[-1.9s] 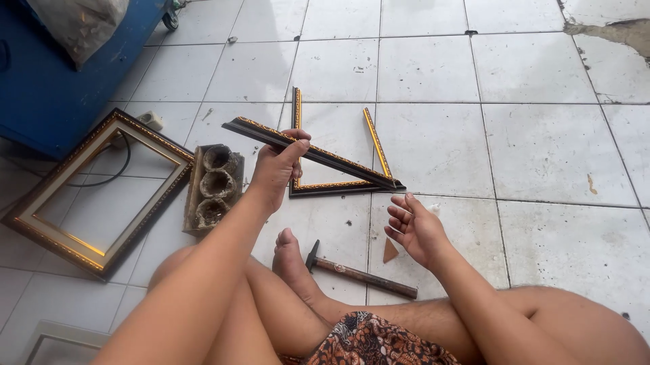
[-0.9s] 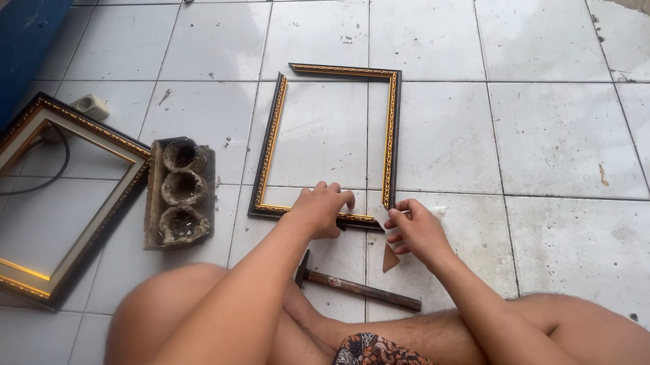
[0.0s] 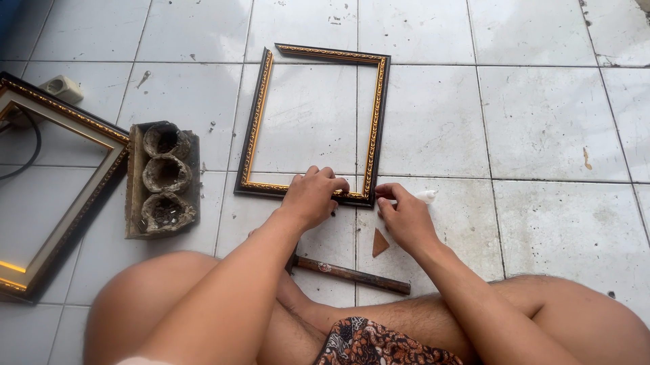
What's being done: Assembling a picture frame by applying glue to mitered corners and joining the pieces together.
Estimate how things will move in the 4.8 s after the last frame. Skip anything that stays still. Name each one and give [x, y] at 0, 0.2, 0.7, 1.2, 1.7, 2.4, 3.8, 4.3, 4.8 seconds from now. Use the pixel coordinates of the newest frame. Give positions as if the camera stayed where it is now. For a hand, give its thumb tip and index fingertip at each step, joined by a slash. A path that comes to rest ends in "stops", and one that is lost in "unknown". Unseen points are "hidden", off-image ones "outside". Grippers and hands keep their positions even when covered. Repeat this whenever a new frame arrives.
black and gold L-shaped frame piece: [378, 129] [377, 129] [377, 128] [377, 128] [373, 130] [364, 132] [354, 132] stops
black and gold L-shaped frame piece: [255, 120] [254, 120] [259, 115] [260, 115] [252, 118] [239, 132] [230, 144] [227, 145] [222, 146]
left hand: [331, 202]/[344, 189] [333, 201]/[347, 189] [332, 200]/[346, 189] [348, 207]/[353, 192] [344, 209]/[367, 178] [344, 211]/[362, 190] [343, 214]/[359, 192] stops
right hand: [381, 203]/[378, 191] [384, 205]/[377, 191] [392, 217]/[369, 204] [391, 209]/[369, 202] [385, 213]/[363, 198] [388, 211]/[366, 198] [382, 213]/[363, 198] [394, 216]/[378, 228] [391, 211]/[367, 206]

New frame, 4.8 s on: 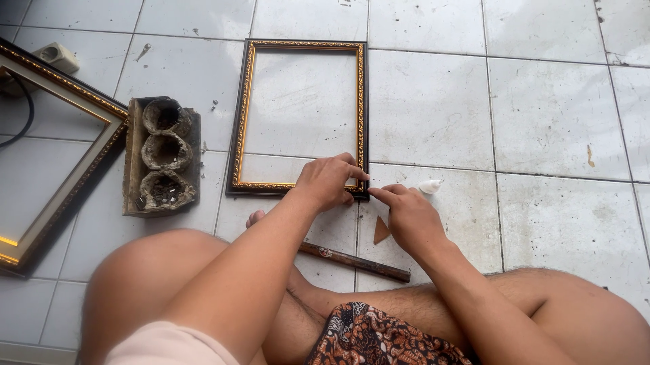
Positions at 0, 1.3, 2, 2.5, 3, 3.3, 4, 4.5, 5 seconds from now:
left hand: [347, 199]/[363, 182] [347, 202]/[364, 179] [347, 202]/[363, 181] [347, 201]/[362, 181] [351, 197]/[362, 181] [351, 195]/[362, 182] [351, 197]/[362, 182] [351, 198]/[363, 181] [349, 196]/[357, 169]
right hand: [397, 200]/[373, 194] [387, 211]/[375, 193] [399, 191]/[398, 180] [396, 185]/[393, 182] [397, 180]/[391, 181] [398, 175]/[387, 177] [407, 171]/[393, 179] [414, 170]/[399, 177] [400, 168]/[386, 172]

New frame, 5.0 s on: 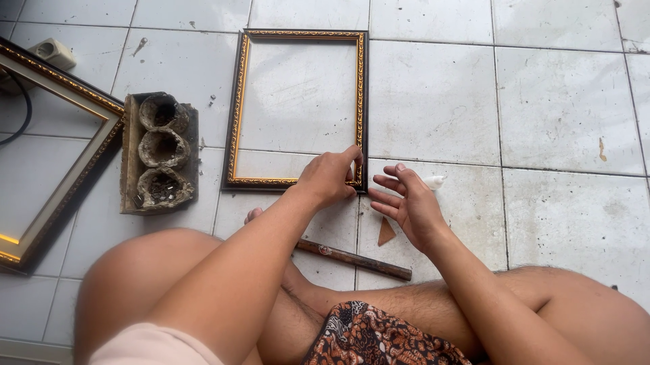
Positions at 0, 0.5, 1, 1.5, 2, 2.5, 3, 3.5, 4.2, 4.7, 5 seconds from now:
left hand: [349, 194]/[357, 167] [350, 191]/[366, 173] [351, 188]/[368, 181] stops
right hand: [401, 166]/[387, 169] [393, 167]/[379, 168] [393, 168]/[380, 172] [384, 190]/[377, 182] [380, 194]/[370, 182] [388, 189]/[381, 178] [393, 185]/[390, 177] [389, 186]/[383, 179] [429, 160]/[422, 159] [449, 203]/[457, 168] [422, 182]/[422, 175]

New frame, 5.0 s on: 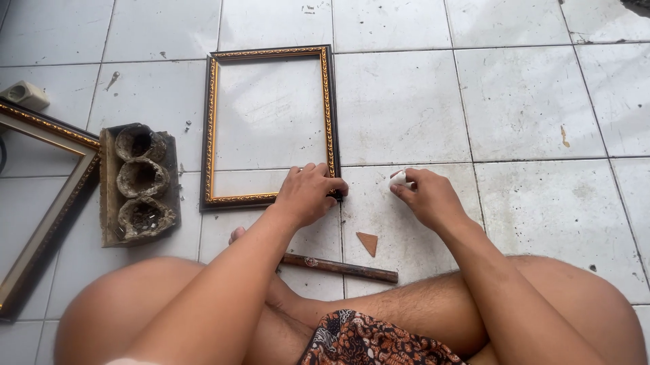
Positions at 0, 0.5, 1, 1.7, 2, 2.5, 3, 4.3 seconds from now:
small white glue bottle: [400, 179] [359, 217] [355, 217] [355, 216] [356, 217] [356, 217] [356, 216] [380, 180]
right hand: [397, 189]/[397, 182] [359, 225]/[374, 227] [355, 225]/[371, 228] [354, 225]/[369, 229] [355, 225]/[369, 229] [353, 225]/[367, 229] [354, 223]/[368, 229] [381, 188]/[383, 178]

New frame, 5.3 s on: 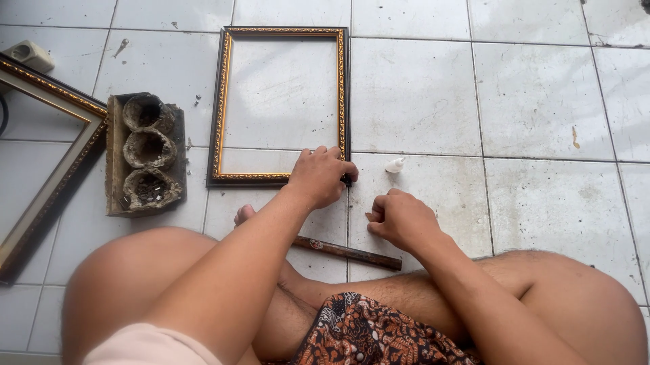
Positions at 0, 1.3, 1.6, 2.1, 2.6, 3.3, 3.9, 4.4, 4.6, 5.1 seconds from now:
small brown triangular piece: [371, 218] [358, 196] [361, 192] [363, 195] [363, 193] [361, 200] [378, 210] [373, 209] stops
left hand: [340, 185]/[350, 177] [339, 184]/[352, 178] [341, 185]/[351, 182] [341, 185]/[352, 182] [340, 185]/[351, 182] [340, 185]/[350, 185] [345, 189]/[351, 163] [350, 188]/[344, 156] [348, 187]/[348, 160] [358, 188]/[340, 152]
right hand: [379, 227]/[381, 223] [366, 207]/[362, 181] [369, 203]/[369, 194] [368, 202]/[371, 205] [370, 198]/[370, 203] [367, 207]/[372, 212] [378, 223]/[402, 224] [373, 217]/[399, 223] stops

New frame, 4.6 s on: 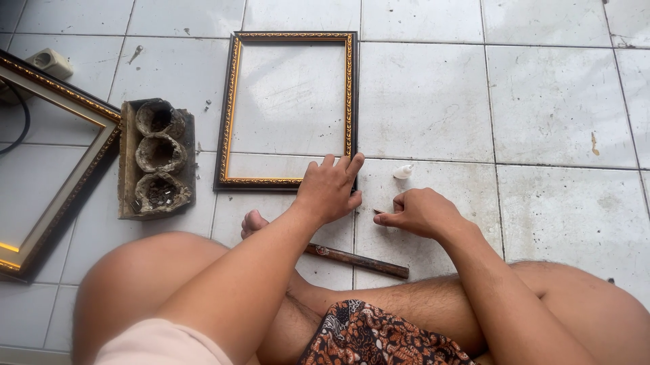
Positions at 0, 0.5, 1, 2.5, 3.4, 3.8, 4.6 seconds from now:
black and gold L-shaped frame piece: [351, 109] [351, 109] [347, 107] [397, 132] [326, 198] [306, 251] [219, 246]
black and gold L-shaped frame piece: [227, 111] [227, 111] [224, 106] [309, 51] [304, 71] [265, 110] [357, 149]
small white glue bottle: [402, 172] [402, 172] [402, 172] [454, 145] [479, 170] [482, 249] [505, 268]
left hand: [355, 190]/[355, 163] [365, 192]/[347, 156] [319, 178]/[306, 174] [340, 186]/[319, 163] [243, 174]/[238, 160] [352, 121]/[319, 87] [390, 223]/[400, 190]
right hand: [379, 219]/[406, 227] [379, 219]/[407, 227] [406, 190]/[431, 169] [435, 140]/[435, 133] [446, 160]/[442, 152] [436, 226]/[429, 214] [456, 232]/[448, 219]

